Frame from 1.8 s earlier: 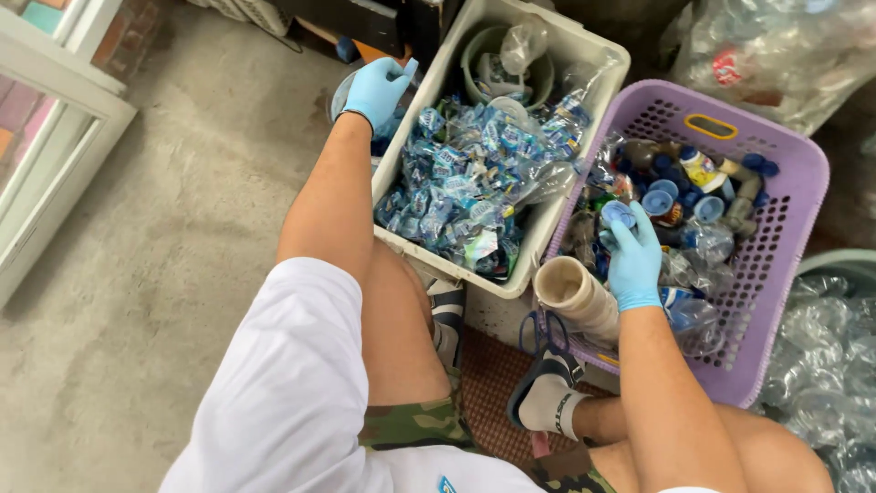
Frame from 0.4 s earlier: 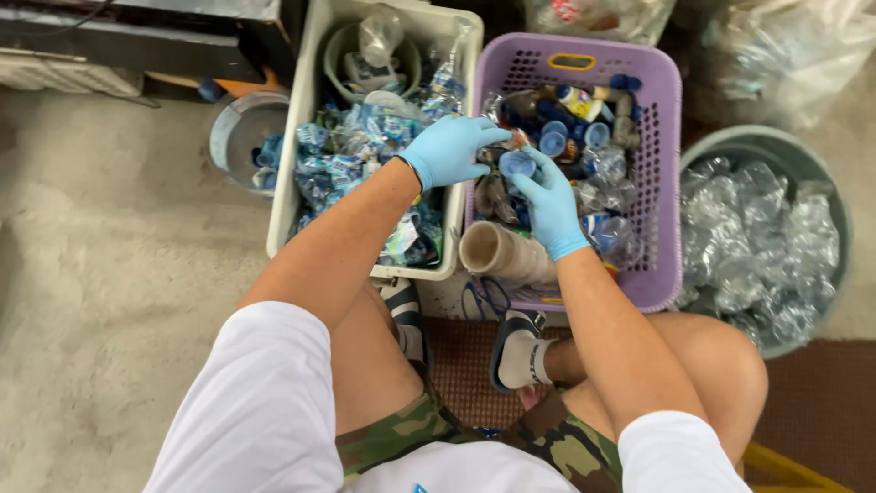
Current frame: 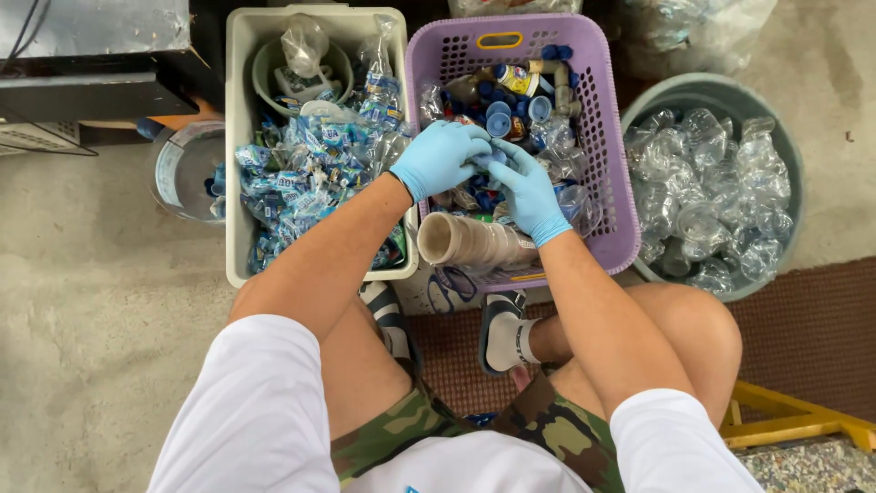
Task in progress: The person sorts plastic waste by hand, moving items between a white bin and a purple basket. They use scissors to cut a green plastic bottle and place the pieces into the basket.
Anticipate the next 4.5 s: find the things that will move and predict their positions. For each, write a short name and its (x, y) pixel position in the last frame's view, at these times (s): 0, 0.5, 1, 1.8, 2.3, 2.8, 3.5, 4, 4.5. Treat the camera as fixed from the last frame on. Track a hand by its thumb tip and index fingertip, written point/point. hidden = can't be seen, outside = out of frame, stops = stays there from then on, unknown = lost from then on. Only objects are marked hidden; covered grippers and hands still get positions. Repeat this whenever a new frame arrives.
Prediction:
blue plastic cap: (489, 156) (385, 98) (179, 128) hidden hidden hidden hidden hidden hidden
clear plastic water bottle: hidden hidden hidden hidden (431, 99) (431, 99) (462, 108) (487, 116) (463, 180)
blue bottle label: hidden hidden hidden hidden hidden hidden hidden (483, 112) (455, 191)
left hand: (476, 166)/(483, 156) (379, 106)/(388, 103) (178, 129)/(181, 146) (190, 162)/(177, 166) (342, 104)/(348, 105) (454, 129)/(452, 120) (438, 120)/(437, 107) (487, 134)/(479, 96) (465, 230)/(437, 190)
right hand: (488, 162)/(494, 139) (487, 160)/(482, 160) (425, 173)/(420, 174) (420, 177)/(420, 173) (448, 211)/(448, 210) (479, 226)/(487, 231) (488, 225)/(486, 218) (503, 132)/(521, 89) (475, 142)/(484, 158)

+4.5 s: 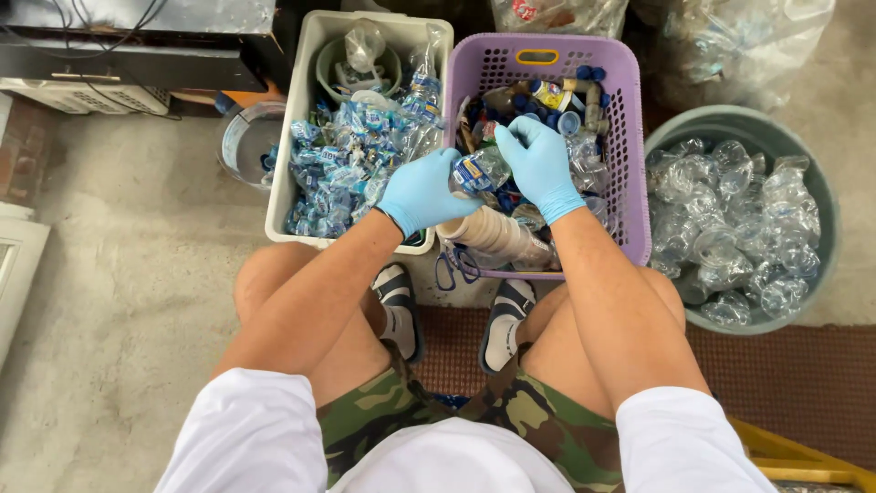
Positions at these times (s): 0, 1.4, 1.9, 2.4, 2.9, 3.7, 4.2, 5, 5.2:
clear plastic water bottle: (483, 168) (489, 174) (380, 115) (365, 133) (366, 132) (396, 113) (403, 121) stops
blue bottle label: (472, 173) (479, 182) (370, 107) (350, 125) (352, 124) (390, 109) (394, 114) (396, 116) (402, 117)
blue-handled scissors: (456, 264) (456, 264) (456, 264) (451, 265) (451, 246) (447, 184) (443, 180) stops
left hand: (476, 207)/(457, 170) (498, 207)/(489, 175) (393, 106)/(364, 116) (360, 127)/(347, 131) (348, 117)/(333, 126) (353, 102)/(398, 103) (358, 101)/(404, 101) (369, 103)/(403, 99) (372, 94)/(396, 88)
right hand: (496, 131)/(502, 147) (482, 129)/(490, 139) (448, 224)/(458, 216) (449, 271)/(464, 255) (456, 256)/(456, 243) (454, 188)/(445, 183) (441, 185)/(441, 183) (436, 193)/(438, 185) (441, 195)/(444, 186)

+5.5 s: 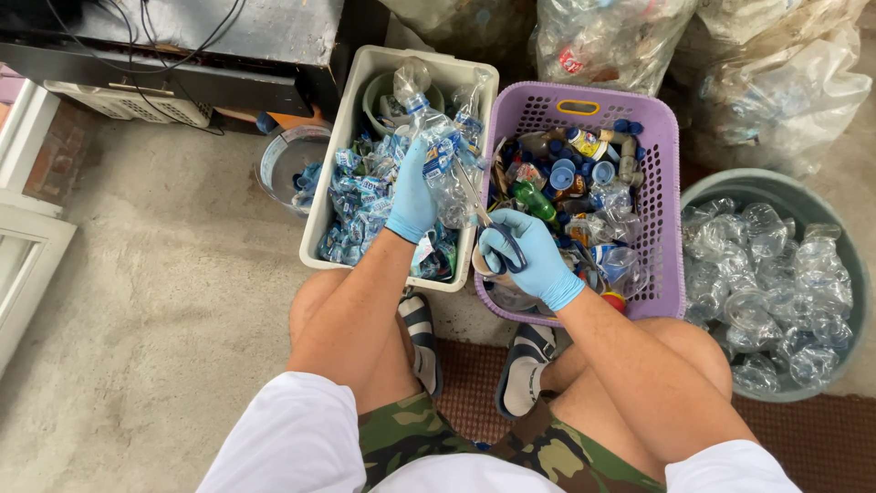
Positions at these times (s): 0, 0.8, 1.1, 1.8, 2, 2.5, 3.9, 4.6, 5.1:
clear plastic water bottle: (441, 159) (399, 138) (401, 139) (411, 139) (412, 138) (474, 172) (493, 193) (506, 176) (545, 146)
blue bottle label: (439, 153) (392, 130) (395, 131) (408, 131) (409, 131) (473, 168) (483, 189) (485, 215) (411, 145)
blue-handled scissors: (490, 223) (477, 287) (481, 268) (479, 283) (479, 283) (487, 290) stops
left hand: (416, 131)/(432, 128) (364, 123)/(366, 115) (367, 125)/(368, 117) (387, 125)/(380, 114) (388, 123)/(384, 116) (465, 142)/(494, 147) (484, 160)/(500, 159) (486, 180)/(484, 167) (425, 152)/(424, 138)
right hand: (487, 236)/(488, 227) (493, 296)/(481, 288) (492, 281)/(491, 270) (478, 285)/(490, 277) (493, 279)/(493, 281) (506, 196)/(514, 169) (554, 169)/(548, 160) (496, 218)/(512, 161) (553, 177)/(573, 134)

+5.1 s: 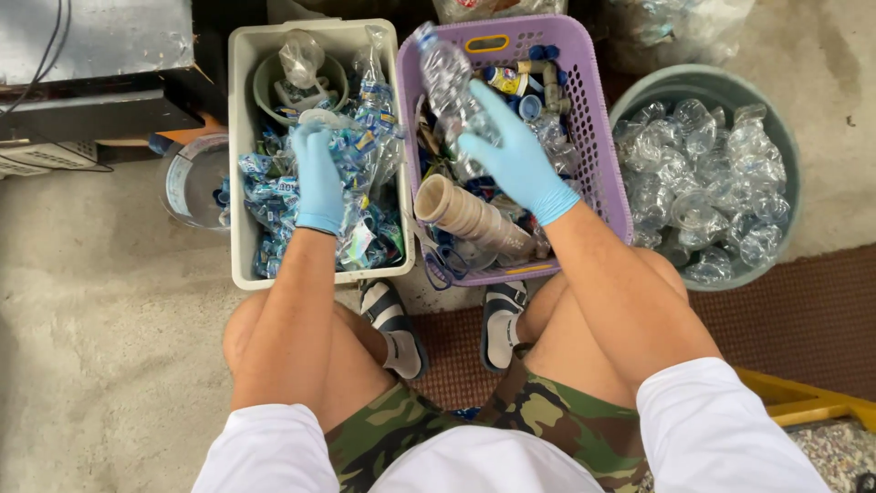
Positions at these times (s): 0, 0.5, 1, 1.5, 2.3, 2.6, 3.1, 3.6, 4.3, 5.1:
clear plastic water bottle: (450, 99) (621, 67) (689, 124) (702, 154) stops
green plastic bottle: (466, 156) (466, 156) (466, 156) (466, 156) (466, 156) (463, 153) (454, 157) (493, 123) (517, 126) (488, 161)
left hand: (326, 137)/(323, 121) (300, 171)/(287, 146) (403, 169)/(398, 138) (457, 206)/(462, 178) (448, 211)/(454, 187) (432, 217)/(434, 193) (432, 207)/(430, 180) (435, 198)/(431, 172) (433, 151)/(424, 132) (437, 125)/(401, 74)
right hand: (461, 133)/(472, 79) (620, 92)/(650, 59) (704, 117)/(706, 116) (709, 154)/(719, 172) (519, 134)/(525, 119) (471, 159)/(472, 141) (465, 156)/(446, 135) (489, 124)/(484, 97) (556, 125)/(565, 110) (504, 214)/(492, 187)

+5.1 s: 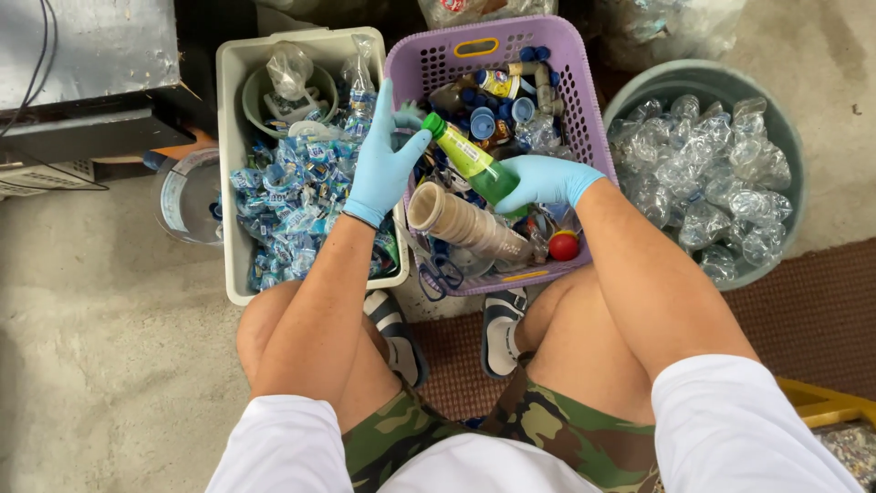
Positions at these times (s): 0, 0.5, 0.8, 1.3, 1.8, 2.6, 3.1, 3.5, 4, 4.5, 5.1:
green plastic bottle: (479, 166) (481, 170) (479, 168) (470, 185) (470, 154) (473, 152) (471, 151) (477, 136) (475, 139) (459, 152) (553, 134)
green bottle cap: (433, 123) (434, 139) (433, 150) (427, 166) (425, 147) (427, 152) (417, 139) (354, 117) (159, 182) hidden hidden
left hand: (423, 133)/(385, 84) (430, 143)/(439, 125) (437, 155)/(434, 145) (425, 172)/(439, 152) (425, 140)/(421, 145) (426, 142)/(424, 161) (422, 149)/(424, 123) (359, 130)/(360, 96) (166, 184)/(150, 167) (197, 223)/(208, 218) (251, 131)/(249, 119)
right hand: (495, 220)/(484, 193) (492, 219)/(492, 197) (489, 207)/(500, 187) (480, 227)/(470, 201) (484, 178)/(485, 150) (488, 166)/(488, 137) (482, 177)/(484, 146) (477, 173)/(489, 145) (460, 178)/(472, 149) (444, 190)/(455, 160) (528, 167)/(548, 146)

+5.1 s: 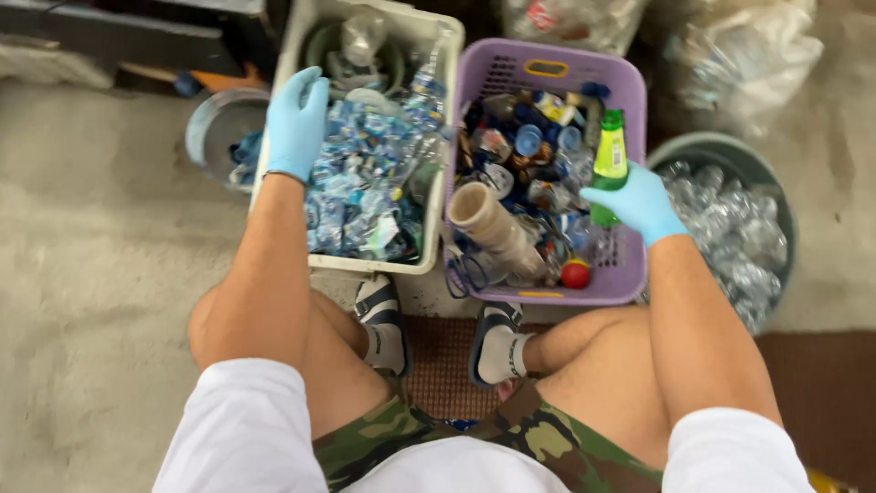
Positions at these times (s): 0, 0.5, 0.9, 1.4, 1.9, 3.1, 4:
blue-handled scissors: (463, 268) (463, 268) (463, 268) (463, 268) (463, 268) (605, 198) (609, 226)
green plastic bottle: (609, 167) (711, 206) (652, 200) (613, 189) (555, 103) (533, 78) (560, 96)
left hand: (322, 84)/(320, 71) (552, 196)/(559, 177) (679, 208)/(658, 178) (636, 176)/(620, 174) (572, 90)/(568, 83) (523, 28)/(548, 43) (569, 83)/(584, 75)
right hand: (581, 192)/(601, 178) (669, 222)/(679, 218) (620, 228)/(629, 213) (591, 212)/(595, 202) (518, 243)/(537, 243) (594, 216)/(591, 189) (624, 243)/(556, 214)

